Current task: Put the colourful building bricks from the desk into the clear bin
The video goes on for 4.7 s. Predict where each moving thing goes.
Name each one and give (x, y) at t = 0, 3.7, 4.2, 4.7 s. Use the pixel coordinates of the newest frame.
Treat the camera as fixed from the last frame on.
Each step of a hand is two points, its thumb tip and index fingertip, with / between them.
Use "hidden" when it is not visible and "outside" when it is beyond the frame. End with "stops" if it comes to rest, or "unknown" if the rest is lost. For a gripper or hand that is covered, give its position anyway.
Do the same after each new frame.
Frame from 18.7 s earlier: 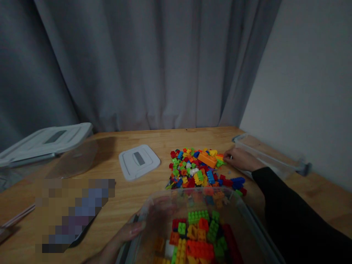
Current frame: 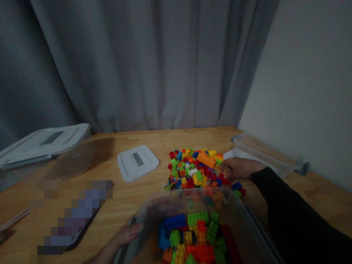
red brick: (225, 181) (190, 258) (161, 256) (161, 256)
right hand: (232, 180)/(223, 174) (199, 263)/(187, 260) (207, 204)/(200, 206) (229, 159)/(229, 161)

